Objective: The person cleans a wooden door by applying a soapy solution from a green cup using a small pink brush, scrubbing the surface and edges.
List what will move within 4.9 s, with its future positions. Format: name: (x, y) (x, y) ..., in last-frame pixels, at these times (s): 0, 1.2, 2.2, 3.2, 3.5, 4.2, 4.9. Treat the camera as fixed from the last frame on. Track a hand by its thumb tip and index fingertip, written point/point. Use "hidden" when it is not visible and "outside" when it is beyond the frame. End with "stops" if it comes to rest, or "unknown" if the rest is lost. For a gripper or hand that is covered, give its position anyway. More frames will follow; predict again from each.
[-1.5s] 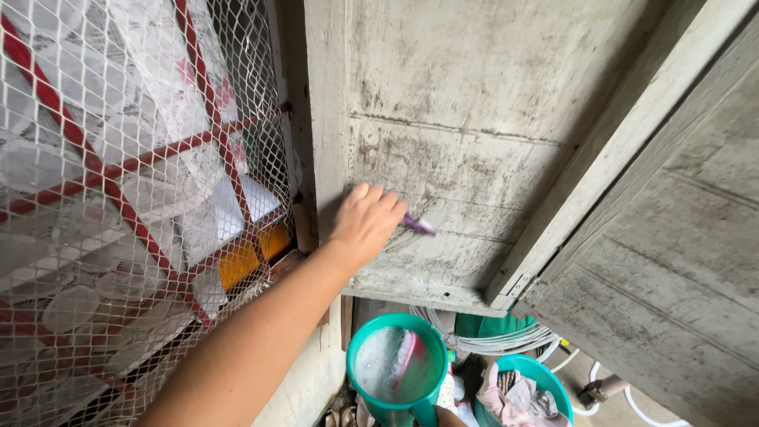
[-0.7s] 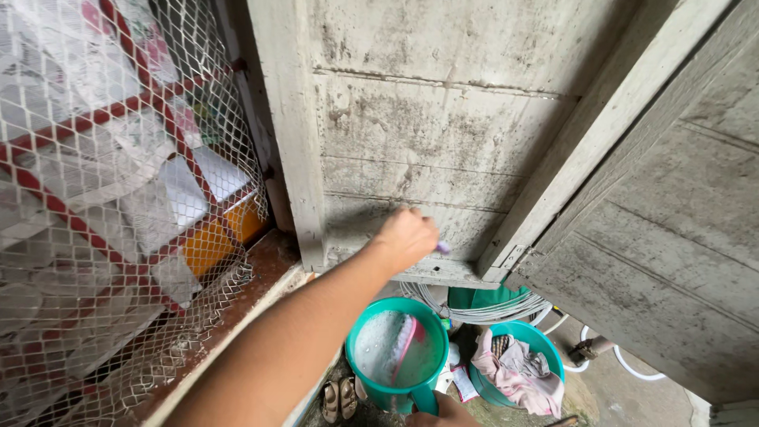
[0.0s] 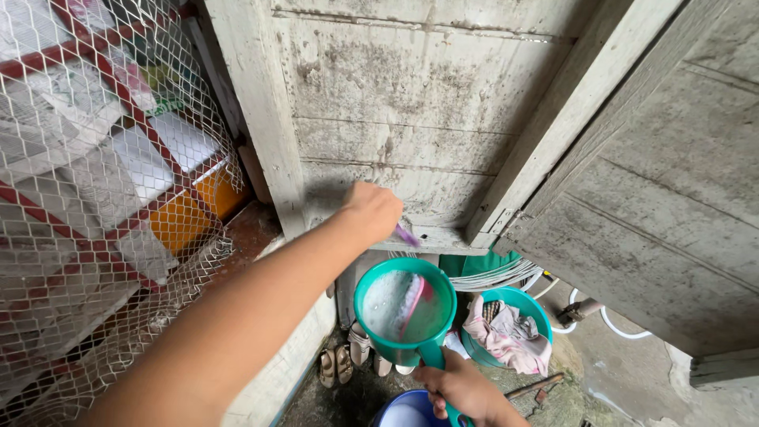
purple toothbrush: (406, 236) (411, 153) (417, 155) (455, 239) (460, 224) (473, 186) (486, 174)
green plastic dipper cup: (406, 310) (418, 308) (459, 276) (474, 277) (470, 281) (469, 281) (462, 273)
left hand: (383, 221)/(381, 223) (372, 176)/(377, 175) (384, 169)/(377, 167) (432, 243)/(429, 242) (427, 232)/(426, 228) (444, 163)/(450, 160) (436, 173)/(443, 169)
right hand: (415, 374)/(421, 372) (435, 381)/(444, 379) (468, 349)/(477, 354) (485, 332)/(493, 296) (481, 336)/(494, 301) (490, 335)/(500, 308) (486, 332)/(496, 308)

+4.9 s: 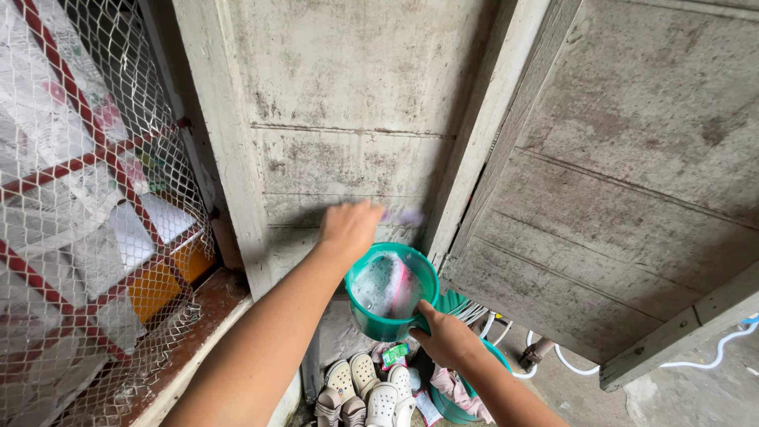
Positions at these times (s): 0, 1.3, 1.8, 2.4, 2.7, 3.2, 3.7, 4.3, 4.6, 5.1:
purple toothbrush: (398, 217) outside outside (453, 1) outside (372, 104) (370, 142) (361, 206) (362, 221) (348, 202)
green plastic dipper cup: (391, 291) (370, 170) (370, 179) (398, 186) (398, 192) (395, 211) (393, 258) (383, 276) (380, 280) (379, 317)
left hand: (364, 218)/(369, 216) outside outside (398, 11)/(410, 13) (385, 13)/(396, 19) (334, 90)/(343, 89) (321, 157)/(331, 158) (331, 202)/(347, 192) (343, 218)/(349, 215) (373, 277)/(372, 279)
right hand: (411, 333)/(419, 315) (467, 211)/(432, 173) (457, 225)/(433, 182) (463, 221)/(447, 183) (467, 230)/(450, 191) (453, 246)/(439, 211) (448, 291)/(431, 262) (423, 310)/(416, 285) (416, 313)/(412, 289) (413, 334)/(403, 308)

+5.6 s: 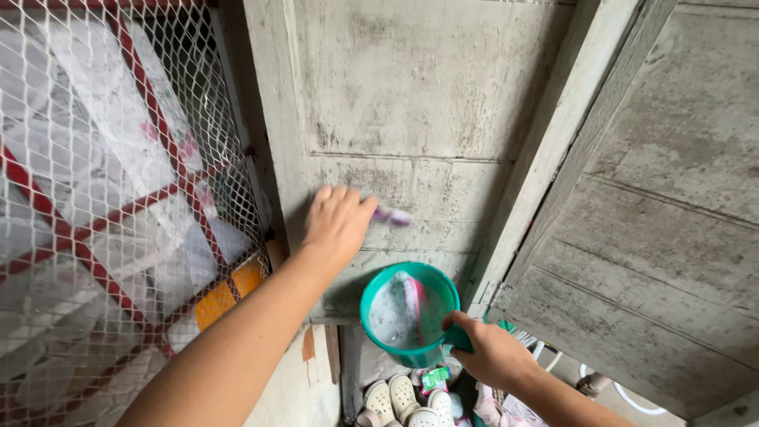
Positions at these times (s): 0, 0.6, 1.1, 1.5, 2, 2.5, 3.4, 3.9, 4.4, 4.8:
purple toothbrush: (389, 215) (353, 256) (358, 230) (363, 207) (374, 187) (349, 201) (323, 178) (321, 238) (355, 317) (340, 314)
green plastic dipper cup: (410, 312) (405, 310) (400, 309) (399, 315) (399, 309) (398, 308) (389, 304) (380, 307) (376, 312) (376, 313)
left hand: (357, 216)/(362, 212) (337, 245)/(338, 245) (356, 293)/(354, 295) (334, 226)/(339, 223) (352, 220)/(355, 219) (328, 237)/(331, 233) (335, 199)/(334, 196) (329, 261)/(331, 262) (341, 317)/(326, 320) (331, 302)/(328, 299)
right hand: (453, 355)/(447, 325) (438, 353)/(440, 327) (435, 354)/(437, 329) (434, 353)/(436, 330) (434, 350)/(436, 325) (435, 350)/(437, 323) (419, 341)/(418, 314) (415, 344)/(414, 319) stops

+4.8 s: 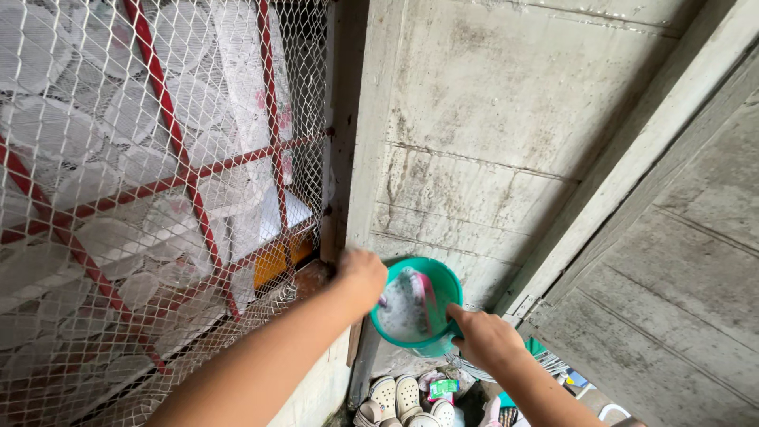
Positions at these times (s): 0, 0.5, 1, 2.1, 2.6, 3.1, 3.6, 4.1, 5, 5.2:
purple toothbrush: (382, 301) hidden hidden hidden hidden (389, 263) (386, 232) hidden hidden hidden
green plastic dipper cup: (417, 305) (425, 306) (426, 303) (424, 303) (424, 302) (431, 307) (440, 306) (439, 304) (462, 303) (464, 303)
left hand: (376, 288)/(372, 285) (388, 235)/(385, 237) (399, 216)/(396, 209) (401, 111)/(398, 101) (382, 245)/(379, 249) (363, 261)/(364, 264) (361, 235)/(363, 232) (395, 223)/(391, 220) (402, 263)/(399, 262) (398, 257)/(396, 256)
right hand: (454, 345)/(453, 316) (461, 344)/(460, 317) (450, 342)/(461, 317) (445, 338)/(461, 317) (446, 338)/(461, 315) (456, 342)/(467, 320) (463, 337)/(477, 320) (461, 338)/(474, 318) (486, 338)/(497, 322) (486, 340)/(495, 321)

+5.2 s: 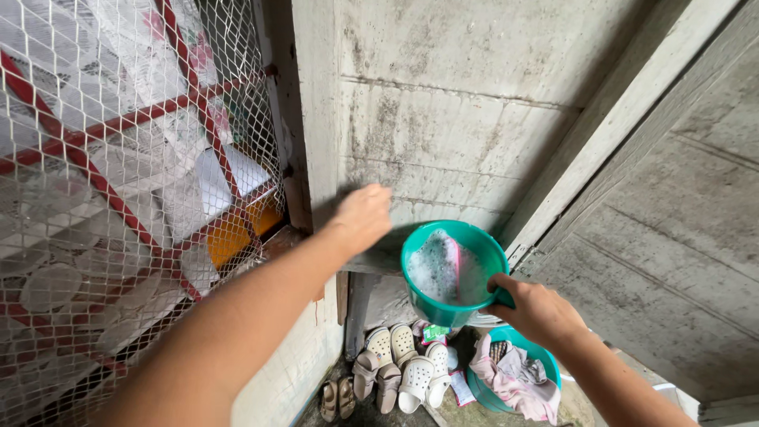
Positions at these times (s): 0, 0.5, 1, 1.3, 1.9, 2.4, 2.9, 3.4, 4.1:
purple toothbrush: hidden hidden hidden (416, 296) (376, 57) hidden hidden outside hidden
green plastic dipper cup: (454, 272) (468, 277) (452, 277) (455, 299) (450, 279) (587, 48) outside outside outside
left hand: (375, 224)/(371, 223) (417, 224)/(413, 224) (403, 217)/(397, 212) (410, 255)/(404, 256) (393, 267)/(391, 259) unknown
right hand: (482, 312)/(491, 288) (498, 318)/(508, 298) (479, 323)/(490, 301) (477, 351)/(489, 351) (510, 308)/(515, 311) outside outside outside outside

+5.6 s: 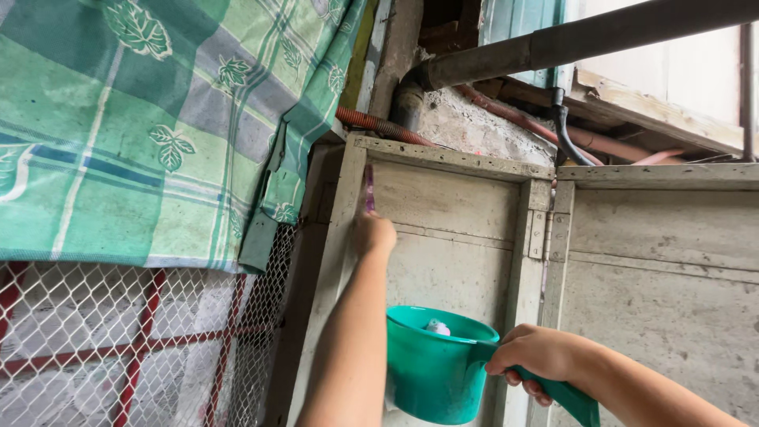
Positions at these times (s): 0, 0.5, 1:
purple toothbrush: (369, 191) (412, 207) (403, 368)
green plastic dipper cup: (440, 362) (443, 364) outside
left hand: (379, 212)/(380, 218) (400, 227)/(399, 234) (407, 398)/(375, 393)
right hand: (489, 366)/(504, 377) (494, 370)/(505, 382) outside

